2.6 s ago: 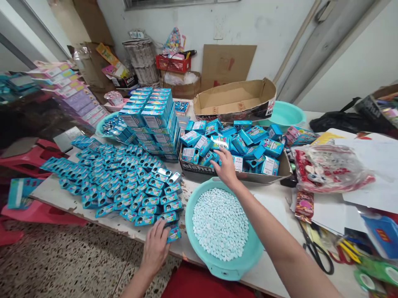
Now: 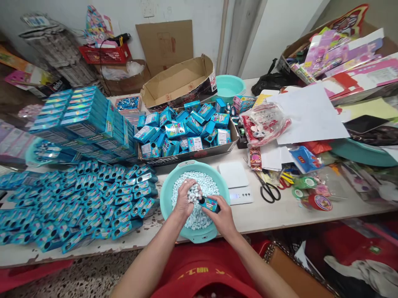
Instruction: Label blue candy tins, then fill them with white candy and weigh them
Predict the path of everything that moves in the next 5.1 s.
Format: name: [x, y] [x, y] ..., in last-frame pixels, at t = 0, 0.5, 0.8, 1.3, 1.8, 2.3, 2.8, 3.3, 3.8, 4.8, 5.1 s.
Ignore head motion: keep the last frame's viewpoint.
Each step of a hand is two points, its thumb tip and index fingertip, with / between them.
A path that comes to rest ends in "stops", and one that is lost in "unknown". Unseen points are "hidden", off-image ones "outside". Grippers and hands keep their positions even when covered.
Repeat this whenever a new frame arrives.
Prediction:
blue candy tin: [210, 204] [202, 201] [201, 199] [201, 200] [201, 198] [216, 197] [205, 201] [202, 201] [202, 200] [211, 190] [239, 171]
left hand: [195, 182]/[194, 184] [191, 177]/[189, 180] [189, 175]/[189, 184] [190, 176]/[193, 185] [186, 175]/[191, 182] [213, 205]/[211, 202] [191, 182]/[191, 187] [190, 179]/[188, 182] [192, 177]/[193, 187] [188, 182]/[188, 179] [178, 137]/[174, 122]
right hand: [204, 207]/[207, 198] [196, 204]/[198, 195] [194, 204]/[197, 194] [195, 202]/[198, 193] [197, 202]/[202, 193] [211, 201]/[215, 191] [200, 205]/[203, 196] [196, 205]/[199, 195] [196, 204]/[198, 194] [209, 193]/[212, 184] [236, 172]/[241, 168]

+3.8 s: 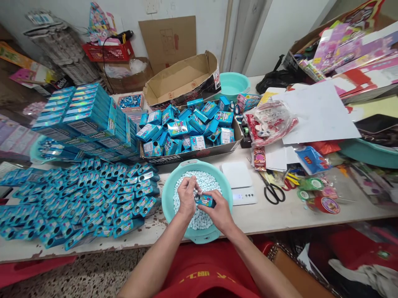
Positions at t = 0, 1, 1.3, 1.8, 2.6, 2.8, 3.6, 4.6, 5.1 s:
blue candy tin: [205, 200] [214, 190] [242, 171] stops
blue candy tin: [178, 127] [178, 127] [179, 127] [180, 148] [221, 204] [222, 203] [208, 203] [204, 198] [203, 197]
left hand: [195, 176]/[195, 186] [190, 181]/[190, 178] [180, 135]/[177, 120] [187, 157]/[180, 138] [196, 188]/[193, 181] [205, 202]/[198, 194] [194, 183]/[193, 185] [193, 175]/[194, 182] [193, 175]/[193, 175]
right hand: [199, 204]/[201, 194] [212, 193]/[215, 183] [240, 172]/[245, 167] [235, 180]/[248, 168] [222, 200]/[227, 194] [226, 199]/[230, 194] [203, 204]/[205, 197] [199, 202]/[201, 194] [196, 200]/[200, 192]

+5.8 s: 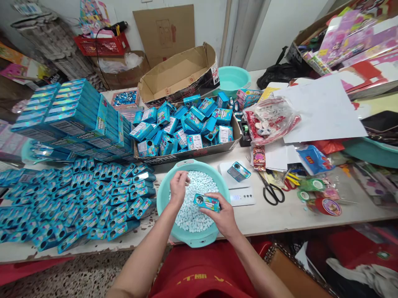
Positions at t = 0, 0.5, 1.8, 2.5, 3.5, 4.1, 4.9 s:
blue candy tin: [239, 172] [239, 172] [239, 172] [239, 172] [243, 161] [219, 204] [211, 206]
blue candy tin: [206, 203] [210, 198] [198, 202] [205, 203] [255, 187] [240, 174] [240, 174]
left hand: [187, 172]/[189, 175] [208, 208]/[207, 204] [189, 180]/[187, 181] [183, 176]/[183, 182] [238, 165]/[240, 159] [212, 202]/[212, 190] [188, 184]/[190, 189]
right hand: [200, 207]/[205, 195] [206, 202]/[210, 192] [192, 205]/[196, 196] [199, 208]/[203, 197] [250, 187]/[256, 182] [219, 208]/[220, 197] [208, 210]/[212, 200]

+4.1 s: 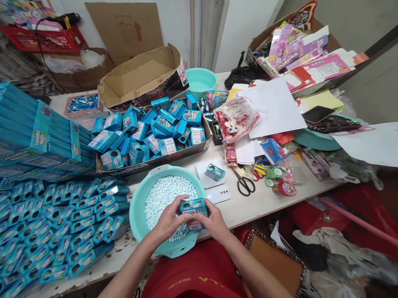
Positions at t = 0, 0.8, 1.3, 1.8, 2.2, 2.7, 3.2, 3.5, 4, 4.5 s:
blue candy tin: [194, 209] [187, 212] [178, 215] [180, 213] [188, 214] [227, 210] [241, 208] [239, 206] [221, 181] [216, 175]
blue candy tin: [215, 173] [215, 173] [215, 173] [215, 173] [215, 173] [216, 173] [215, 172] [212, 169] [117, 261] hidden
left hand: [187, 209]/[188, 196] [161, 194]/[164, 199] [159, 190]/[163, 203] [166, 188]/[169, 200] [168, 191]/[166, 196] [215, 167]/[213, 168] [210, 168]/[209, 166] [206, 172]/[204, 172] [105, 265]/[104, 271] unknown
right hand: [194, 214]/[196, 202] [184, 218]/[188, 206] [174, 221]/[177, 209] [176, 218]/[178, 207] [184, 222]/[188, 209] [223, 214]/[227, 205] [238, 210]/[242, 203] [237, 207]/[242, 201] [218, 183]/[225, 177] [223, 181]/[229, 173]

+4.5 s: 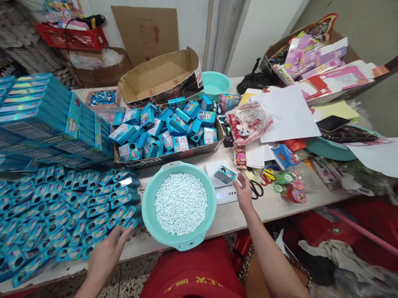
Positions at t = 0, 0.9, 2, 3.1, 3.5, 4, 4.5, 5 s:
blue candy tin: [226, 175] [225, 174] [208, 184] [226, 171] stops
blue candy tin: [180, 144] [180, 144] [180, 144] [180, 138] [205, 179] [240, 209] [244, 206] [241, 206]
right hand: [233, 181]/[238, 174] [239, 194]/[242, 190] [213, 186]/[211, 179] [254, 189]/[256, 187] [245, 193]/[241, 189] [242, 208]/[239, 203] [247, 204]/[245, 200] [244, 204]/[243, 201]

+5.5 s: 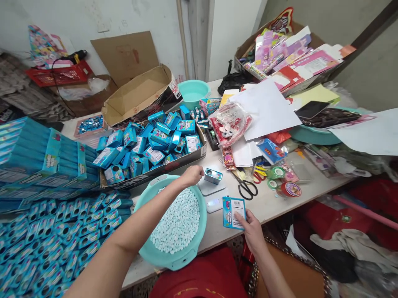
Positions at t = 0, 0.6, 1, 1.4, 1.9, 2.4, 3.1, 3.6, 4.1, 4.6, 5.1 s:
blue candy tin: [213, 176] [213, 176] [214, 174] [125, 254] [125, 265] [120, 268] [110, 275] stops
blue candy tin: [234, 213] [240, 213] [237, 209] [237, 223] [230, 227] [233, 226] [230, 219] [186, 222] [180, 225] [177, 222] [176, 219]
left hand: [199, 177]/[203, 178] [206, 169]/[212, 168] [211, 178]/[212, 172] [129, 258]/[130, 242] [127, 267]/[120, 261] [159, 228]/[157, 217] [191, 218]/[187, 217] [162, 204]/[166, 209] [158, 202]/[161, 206] [159, 200]/[161, 204] [159, 199]/[159, 201]
right hand: [235, 212]/[235, 207] [242, 212]/[242, 208] [238, 210]/[242, 205] [237, 218]/[239, 216] [231, 220]/[232, 220] [233, 227]/[237, 223] [227, 218]/[239, 212] [184, 227]/[189, 216] [175, 228]/[178, 218] [172, 226]/[176, 216] [173, 223]/[175, 213]

